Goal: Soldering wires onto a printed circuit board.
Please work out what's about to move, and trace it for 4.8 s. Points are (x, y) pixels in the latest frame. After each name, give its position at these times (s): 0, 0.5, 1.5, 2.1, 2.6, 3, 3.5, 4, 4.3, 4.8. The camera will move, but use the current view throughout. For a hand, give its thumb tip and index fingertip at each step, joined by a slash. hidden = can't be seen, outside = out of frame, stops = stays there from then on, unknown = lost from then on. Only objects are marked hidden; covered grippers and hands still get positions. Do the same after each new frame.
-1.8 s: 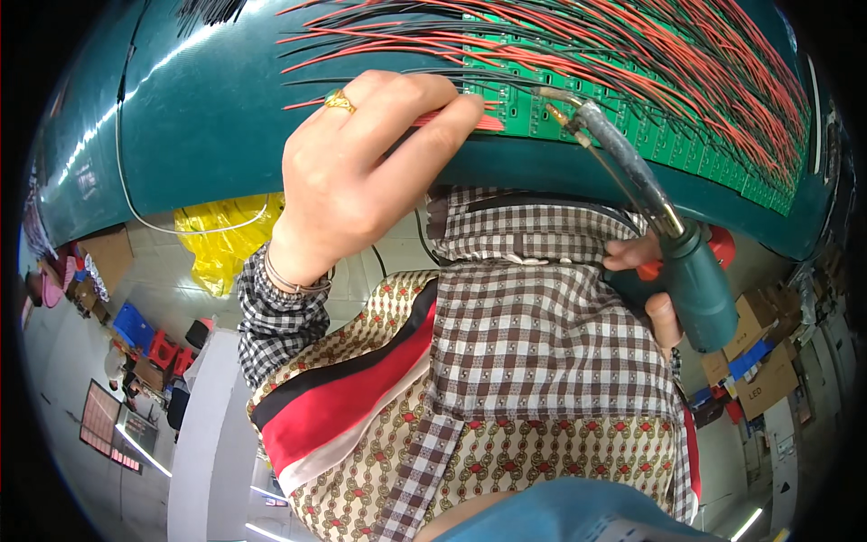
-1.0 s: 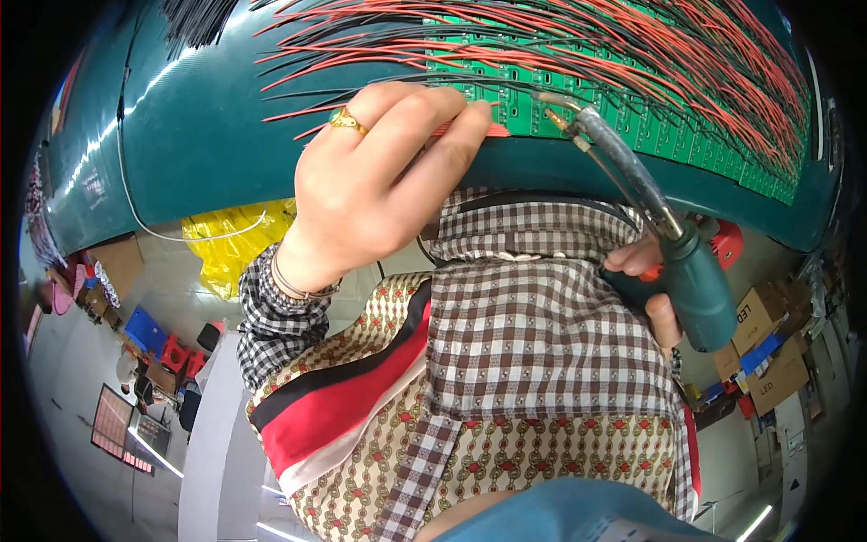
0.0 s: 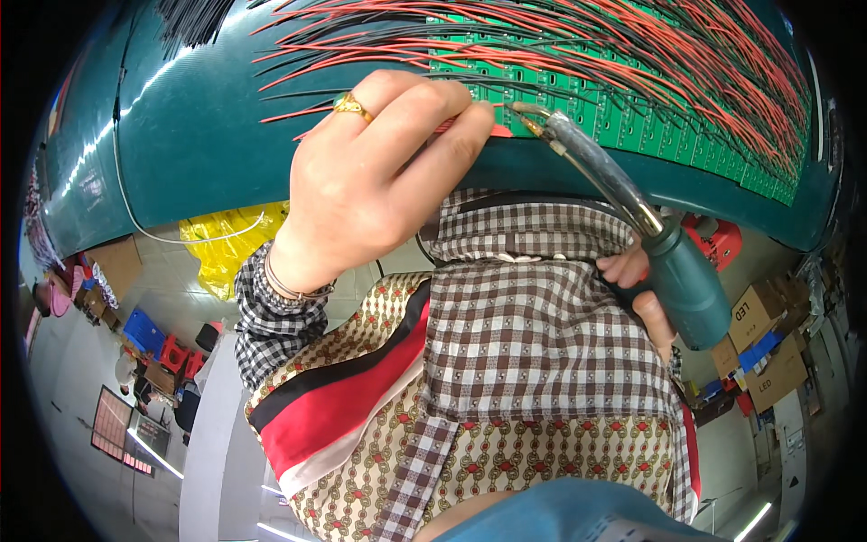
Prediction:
green soldering gun: (669, 251) (682, 259) (687, 254) (691, 260) (677, 253) (673, 250) (681, 255) (705, 261) (689, 256) (678, 257)
small bunch of red wires: (489, 129) (489, 128) (483, 124) (512, 123) (511, 125) (512, 123) (505, 121) (554, 123) (523, 123) (523, 124)
left hand: (444, 138)/(477, 110) (443, 139)/(478, 108) (436, 138)/(480, 101) (471, 137)/(507, 100) (465, 140)/(503, 98) (470, 136)/(505, 99) (467, 135)/(501, 100) (480, 131)/(558, 100) (480, 137)/(522, 97) (478, 127)/(522, 98)
right hand: (643, 305)/(638, 231) (658, 311)/(655, 233) (659, 304)/(649, 232) (656, 308)/(645, 237) (652, 301)/(648, 229) (644, 301)/(638, 231) (656, 305)/(644, 237) (677, 301)/(666, 225) (663, 295)/(657, 217) (654, 297)/(646, 244)

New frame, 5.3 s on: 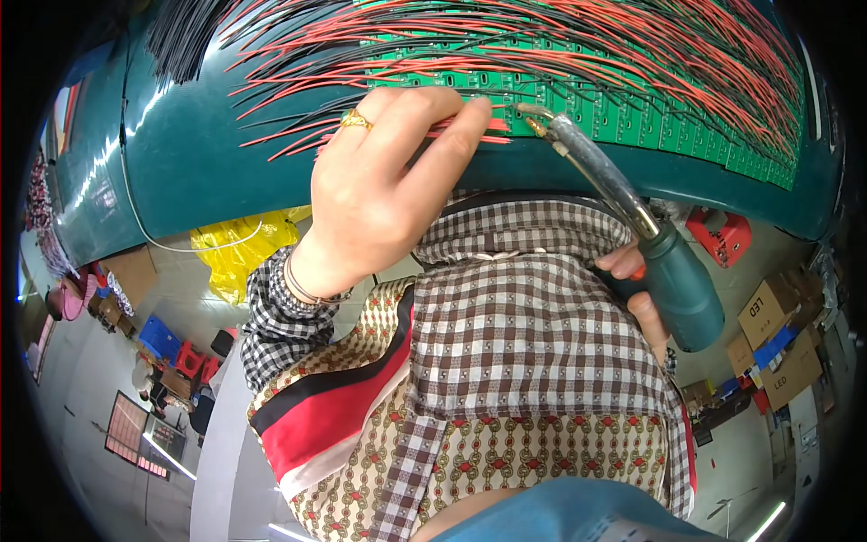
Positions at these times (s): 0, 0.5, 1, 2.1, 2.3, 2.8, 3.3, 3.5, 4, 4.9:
green soldering gun: (664, 252) (661, 249) (672, 253) (685, 253) (679, 252) (671, 255) (666, 255) (664, 256) (671, 255) (687, 258)
small bunch of red wires: (489, 129) (490, 127) hidden (521, 129) (508, 123) (506, 122) (508, 122) (509, 120) (511, 124) (532, 116)
left hand: (450, 141)/(476, 107) (436, 130)/(486, 104) unknown
right hand: (620, 301)/(624, 251) (613, 307)/(622, 256) (642, 302)/(625, 257) (653, 298)/(635, 236) (656, 291)/(641, 225) (644, 298)/(634, 228) (640, 298)/(627, 259) (634, 294)/(621, 263) (641, 297)/(623, 251) (657, 298)/(650, 219)

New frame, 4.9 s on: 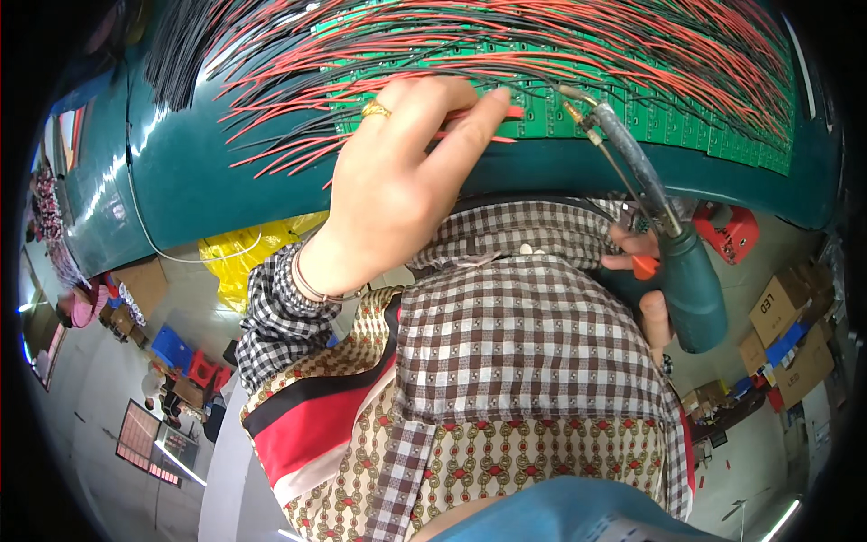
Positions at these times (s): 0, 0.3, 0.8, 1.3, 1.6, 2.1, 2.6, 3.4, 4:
green soldering gun: (681, 253) (679, 257) (665, 256) (674, 262) (676, 263) (688, 259) (668, 258) (665, 262) (675, 269)
small bunch of red wires: (507, 115) (506, 127) (506, 125) (506, 125) (506, 125) (519, 138) (505, 125) (517, 125) (519, 125)
right hand: (649, 295)/(643, 215) (644, 299)/(636, 233) (634, 299)/(625, 260) (629, 304)/(623, 260) (644, 303)/(630, 251) (654, 304)/(649, 229) (637, 305)/(627, 237) (638, 301)/(623, 268) (644, 313)/(629, 254)

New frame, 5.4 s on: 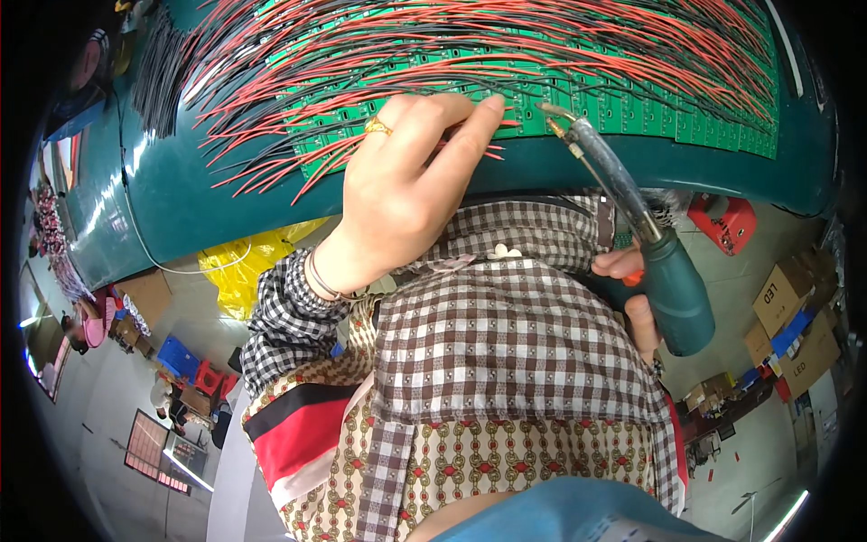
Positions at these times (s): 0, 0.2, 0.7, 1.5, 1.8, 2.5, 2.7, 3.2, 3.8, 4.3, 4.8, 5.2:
green soldering gun: (664, 257) (662, 259) (663, 259) (672, 261) (678, 258) (667, 269) (663, 268) (661, 268) (674, 270) (688, 275) (672, 275) (672, 276)
small bunch of red wires: (501, 129) (506, 130) (513, 130) (506, 129) (525, 141) (505, 158) (508, 159) (511, 160) (506, 157) (523, 160) stops
left hand: (463, 146)/(495, 105) (463, 143)/(507, 107) (469, 144)/(511, 107) (464, 142)/(505, 103) (473, 164)/(508, 109) (477, 149)/(515, 108) (470, 147)/(520, 111) (485, 151)/(515, 107) (480, 152)/(513, 108) (500, 147)/(543, 108) (495, 141)/(538, 105) (492, 149)/(549, 106)
right hand: (630, 301)/(624, 243) (616, 303)/(619, 265) (612, 305)/(623, 267) (639, 307)/(623, 254) (641, 301)/(635, 231) (633, 310)/(620, 265) (633, 307)/(620, 271) (614, 311)/(619, 277) (641, 312)/(640, 242) (658, 313)/(654, 242) (631, 317)/(631, 276) (628, 318)/(631, 281)

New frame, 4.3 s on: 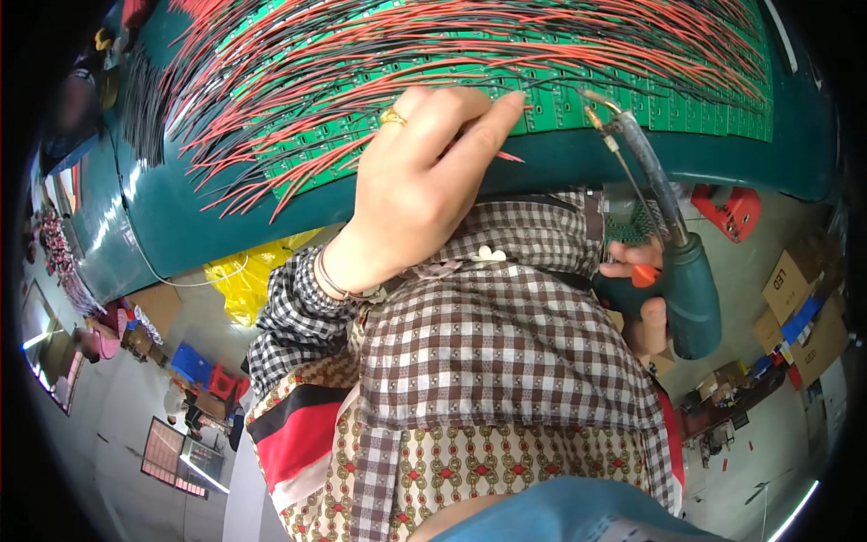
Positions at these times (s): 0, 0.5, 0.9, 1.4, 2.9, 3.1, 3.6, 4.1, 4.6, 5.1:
green soldering gun: (684, 263) (667, 264) (667, 265) (665, 265) (687, 265) (684, 268) (678, 274) (667, 270) (664, 271) (678, 275)
small bunch of red wires: (504, 154) (501, 150) (506, 152) (504, 152) (477, 125) (532, 109) (468, 132) stops
left hand: (482, 143)/(519, 101) (477, 138)/(514, 100) (475, 145)/(525, 100) (474, 147)/(523, 100) (495, 138)/(537, 93) (487, 139)/(524, 96) stops
right hand: (654, 303)/(650, 230) (626, 308)/(625, 266) (623, 309)/(625, 271) (616, 308)/(624, 272) (647, 310)/(652, 233) (642, 310)/(639, 245) (635, 318)/(636, 247) (634, 312)/(621, 272) (620, 318)/(623, 280) (639, 326)/(638, 244)

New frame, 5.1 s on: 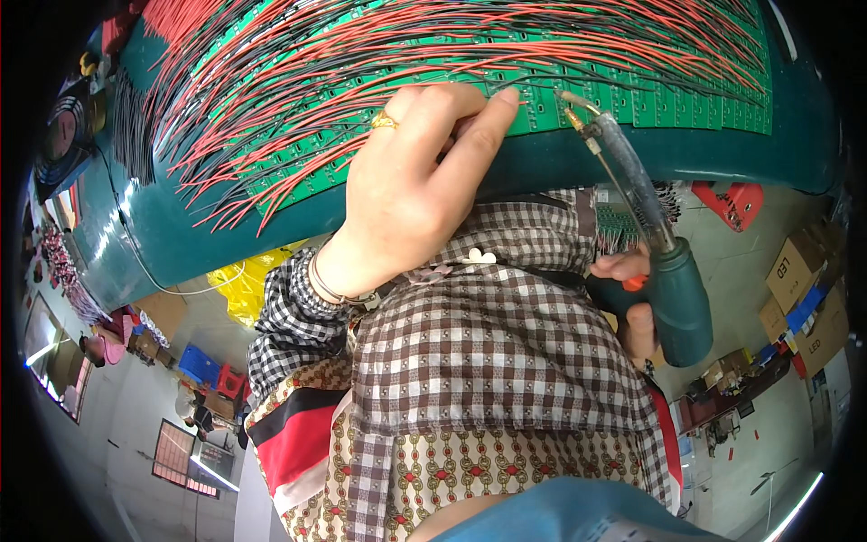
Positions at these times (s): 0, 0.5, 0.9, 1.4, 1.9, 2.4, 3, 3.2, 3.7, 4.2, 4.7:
green soldering gun: (672, 268) (673, 260) (673, 266) (659, 269) (661, 272) (656, 268) (668, 278) (670, 273) (753, 217) (816, 204) (812, 203)
small bunch of red wires: (454, 135) (458, 130) (461, 125) (466, 124) (471, 124) (469, 123) (474, 129) (473, 123) hidden hidden hidden
left hand: (477, 142)/(509, 97) (468, 145)/(505, 107) (480, 130)/(519, 103) (488, 130)/(518, 102) (482, 129)/(523, 101) (483, 131)/(520, 102) (483, 130)/(524, 103) (483, 128)/(523, 100) (464, 135)/(502, 100) (174, 86)/(165, 62) outside
right hand: (631, 320)/(632, 236) (632, 308)/(624, 244) (626, 314)/(627, 254) (621, 307)/(617, 262) (623, 307)/(618, 272) (613, 304)/(611, 271) (618, 321)/(625, 270) (625, 322)/(632, 267) (757, 272)/(724, 183) (816, 229)/(800, 165) (811, 210)/(797, 165)

